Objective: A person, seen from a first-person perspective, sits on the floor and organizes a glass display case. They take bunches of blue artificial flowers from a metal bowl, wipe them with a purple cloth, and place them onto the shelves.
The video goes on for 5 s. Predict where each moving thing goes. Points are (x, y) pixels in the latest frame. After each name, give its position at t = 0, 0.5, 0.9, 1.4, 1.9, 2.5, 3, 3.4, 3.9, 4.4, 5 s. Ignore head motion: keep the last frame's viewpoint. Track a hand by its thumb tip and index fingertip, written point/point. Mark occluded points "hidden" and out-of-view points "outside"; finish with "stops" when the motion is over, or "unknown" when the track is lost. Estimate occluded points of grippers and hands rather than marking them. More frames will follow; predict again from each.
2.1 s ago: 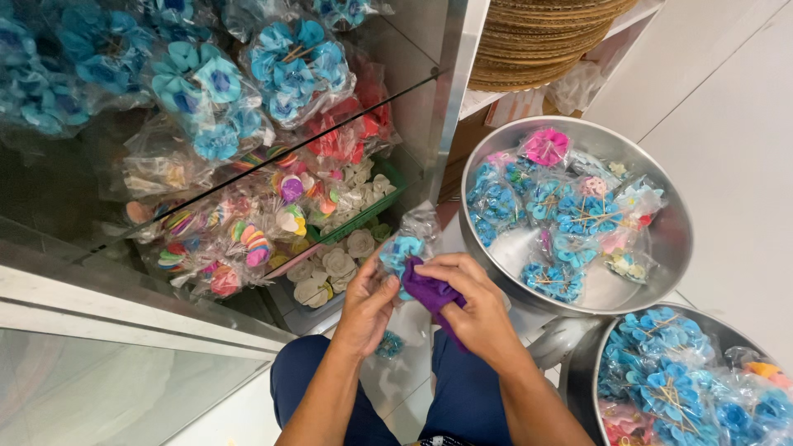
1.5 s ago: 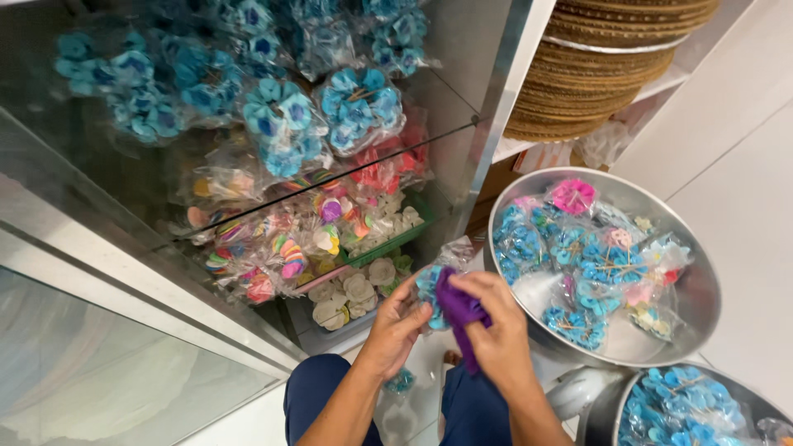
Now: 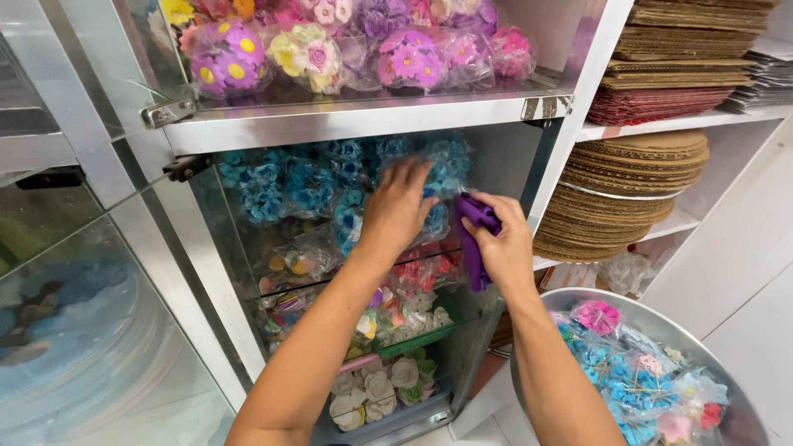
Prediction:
purple cloth: (475, 235) (461, 233) (464, 237) (438, 237) (427, 230) (423, 215) (415, 196) (390, 183) (398, 187) (438, 207) (515, 300)
bag of blue flowers: (415, 173) (415, 190) hidden hidden hidden hidden hidden hidden hidden hidden hidden
bag of blue flowers with dark centers: (352, 221) (352, 221) (352, 221) (359, 210) (342, 192) (341, 186) (338, 162) hidden hidden hidden hidden
bag of blue flowers with sticks: (430, 221) (430, 221) (430, 221) (407, 215) (387, 200) (386, 193) (381, 189) (360, 184) (366, 188) (394, 188) (386, 180)
left hand: (435, 201)/(430, 163) (435, 212)/(430, 183) (416, 218)/(417, 176) (385, 254)/(379, 203) (348, 233)/(357, 195) (356, 228)/(364, 188) (354, 170)/(347, 129) (330, 144)/(321, 126) (340, 150)/(325, 135) (381, 183)/(389, 166) (372, 207)/(389, 173)
right hand: (462, 221)/(473, 193) (455, 226)/(453, 199) (458, 230)/(458, 204) (442, 239)/(429, 212) (412, 228)/(398, 204) (418, 218)/(406, 177) (411, 200)/(409, 160) (390, 194)/(371, 153) (391, 187)/(385, 148) (426, 205)/(446, 170) (502, 287)/(534, 258)

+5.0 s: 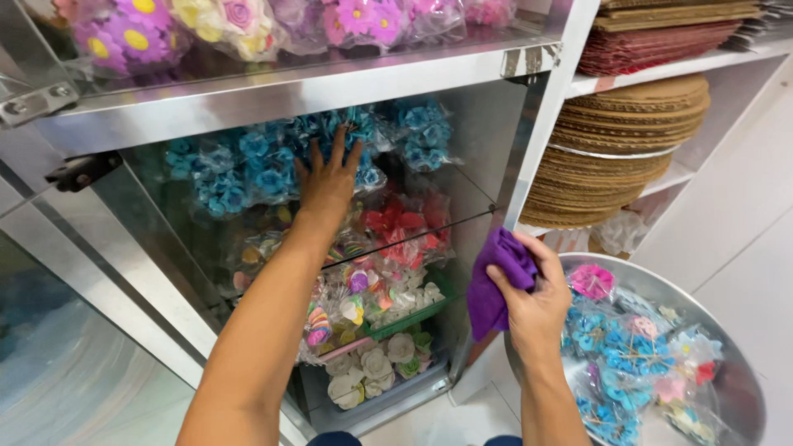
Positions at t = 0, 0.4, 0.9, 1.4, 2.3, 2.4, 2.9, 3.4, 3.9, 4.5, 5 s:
purple cloth: (499, 280) (515, 296) (541, 394) outside outside outside outside outside outside (572, 382) (482, 388)
bag of blue flowers with sticks: hidden hidden hidden outside outside outside outside outside (594, 412) (480, 348) (465, 330)
left hand: (343, 186)/(359, 145) (336, 159)/(354, 123) (383, 187)/(384, 139) (540, 325)/(553, 306) outside outside outside outside (557, 429)/(571, 411) (466, 367)/(470, 345) (446, 355)/(452, 356)
right hand: (485, 266)/(518, 232) (507, 285)/(540, 252) (539, 375)/(560, 345) (549, 411)/(524, 404) outside outside outside outside outside (567, 381)/(588, 345) (483, 390)/(476, 356)

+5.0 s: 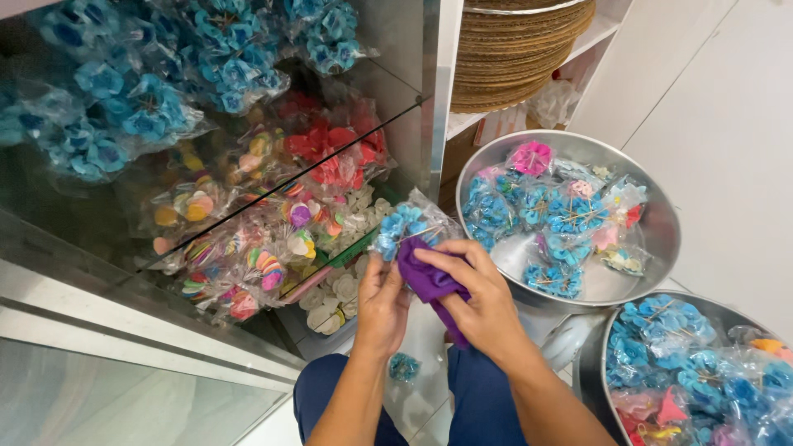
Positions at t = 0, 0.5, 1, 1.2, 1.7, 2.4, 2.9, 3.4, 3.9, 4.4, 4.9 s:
purple cloth: (430, 280) (428, 275) (418, 266) (437, 240) (426, 264) (422, 279) (418, 279) (415, 249) (418, 257) (394, 279) (440, 255)
bag of blue flowers with sticks: (409, 232) (413, 236) (412, 240) (412, 250) (394, 244) (390, 246) (393, 243) (402, 249) (393, 244) (389, 243) (375, 252)
left hand: (396, 260)/(402, 260) (405, 270)/(402, 274) (407, 270)/(398, 245) (412, 273)/(397, 242) (388, 269)/(376, 241) (384, 274)/(372, 246) (387, 269)/(374, 240) (405, 272)/(395, 245) (393, 272)/(381, 241) (382, 274)/(370, 248) (363, 280)/(353, 258)
right hand: (432, 282)/(419, 252) (428, 279)/(417, 249) (418, 273)/(405, 249) (440, 242)/(430, 215) (430, 271)/(418, 247) (426, 284)/(413, 257) (420, 288)/(406, 263) (419, 260)/(409, 229) (419, 264)/(408, 235) (402, 283)/(384, 260) (437, 257)/(440, 223)

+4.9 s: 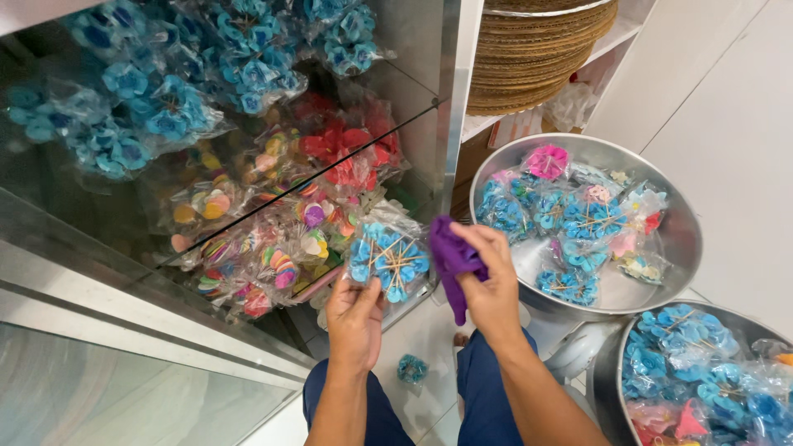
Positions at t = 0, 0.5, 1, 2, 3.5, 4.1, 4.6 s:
purple cloth: (454, 260) (448, 306) (450, 293) (436, 274) (434, 246) (414, 278) (413, 278)
bag of blue flowers with sticks: (388, 255) (407, 257) (413, 261) (405, 262) (406, 267) (387, 244) (388, 238)
left hand: (375, 283)/(366, 260) (389, 269)/(369, 234) (398, 275)/(399, 245) (400, 278)/(392, 252) (401, 286)/(391, 257) (372, 272)/(362, 251) (374, 268)/(364, 246)
right hand: (451, 262)/(455, 228) (451, 271)/(449, 255) (447, 272)/(451, 237) (435, 275)/(432, 242) (442, 257)/(428, 225) (426, 288)/(404, 263) (425, 289)/(402, 261)

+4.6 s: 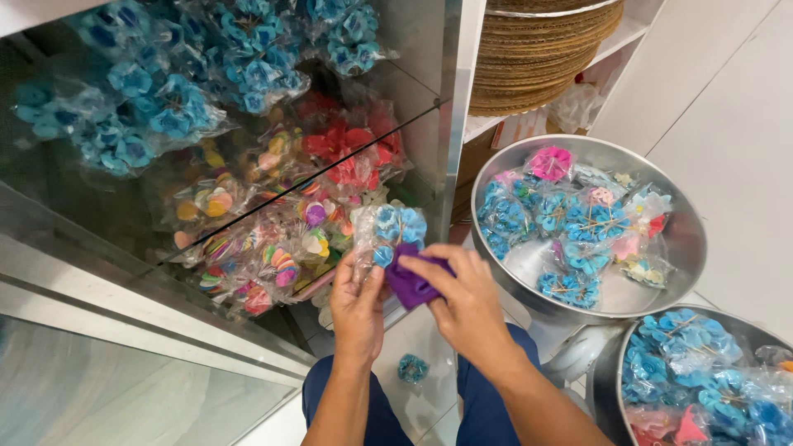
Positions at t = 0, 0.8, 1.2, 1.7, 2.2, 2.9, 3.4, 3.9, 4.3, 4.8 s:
purple cloth: (415, 278) (429, 268) (450, 216) (424, 144) (416, 140) (464, 229) (554, 322) outside outside outside
bag of blue flowers with sticks: (390, 238) (402, 245) (391, 205) (363, 100) (365, 99) (376, 104) stops
left hand: (376, 268)/(366, 245) (390, 277)/(380, 252) (375, 231)/(360, 203) (342, 112)/(336, 85) (339, 82)/(337, 71) (344, 77)/(337, 51) (538, 199)/(558, 177) (724, 403)/(787, 394) outside (790, 443)/outside
right hand: (426, 289)/(404, 261) (444, 282)/(419, 251) (449, 212)/(448, 174) (415, 139)/(424, 96) (408, 136)/(414, 95) (454, 221)/(469, 186) (538, 320)/(557, 286) outside outside outside

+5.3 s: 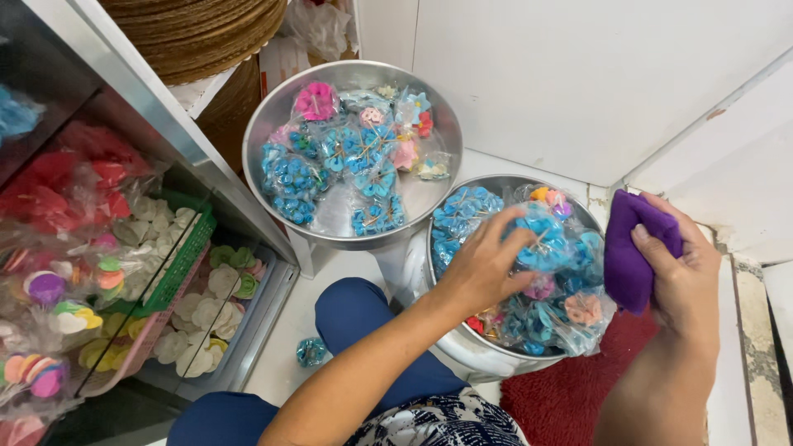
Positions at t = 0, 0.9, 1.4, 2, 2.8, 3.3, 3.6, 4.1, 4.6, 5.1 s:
purple cloth: (637, 248) (637, 238) (611, 234) (610, 233) (715, 249) (635, 268) (633, 268) (702, 242) (533, 88) (364, 101)
bag of blue flowers: (543, 238) (332, 210) (332, 210) (332, 210) (332, 210) (332, 210) (332, 210) (332, 210) hidden hidden
bag of blue flowers with sticks: (466, 213) (466, 213) (474, 209) (471, 186) (412, 171) (412, 171) (412, 171) (412, 171) hidden hidden
metal bowl of bagged flowers: (520, 266) (520, 266) (520, 266) (520, 266) (520, 266) (519, 269) (522, 275) (545, 273) (384, 171) (269, 98)
left hand: (537, 274)/(530, 243) (434, 239)/(480, 209) (459, 243)/(489, 220) (465, 231)/(488, 198) (475, 250)/(470, 213) (455, 258)/(427, 232) (448, 260)/(425, 235) (449, 258)/(423, 215) (280, 196)/(261, 171) (226, 104)/(163, 80)
right hand: (636, 230)/(648, 199) (638, 216)/(645, 185) (608, 215)/(613, 183) (605, 215)/(611, 183) (732, 227)/(726, 206) (632, 247)/(620, 250) (621, 249)/(624, 240) (696, 216)/(689, 207) (516, 65)/(515, 53) (356, 88)/(353, 36)

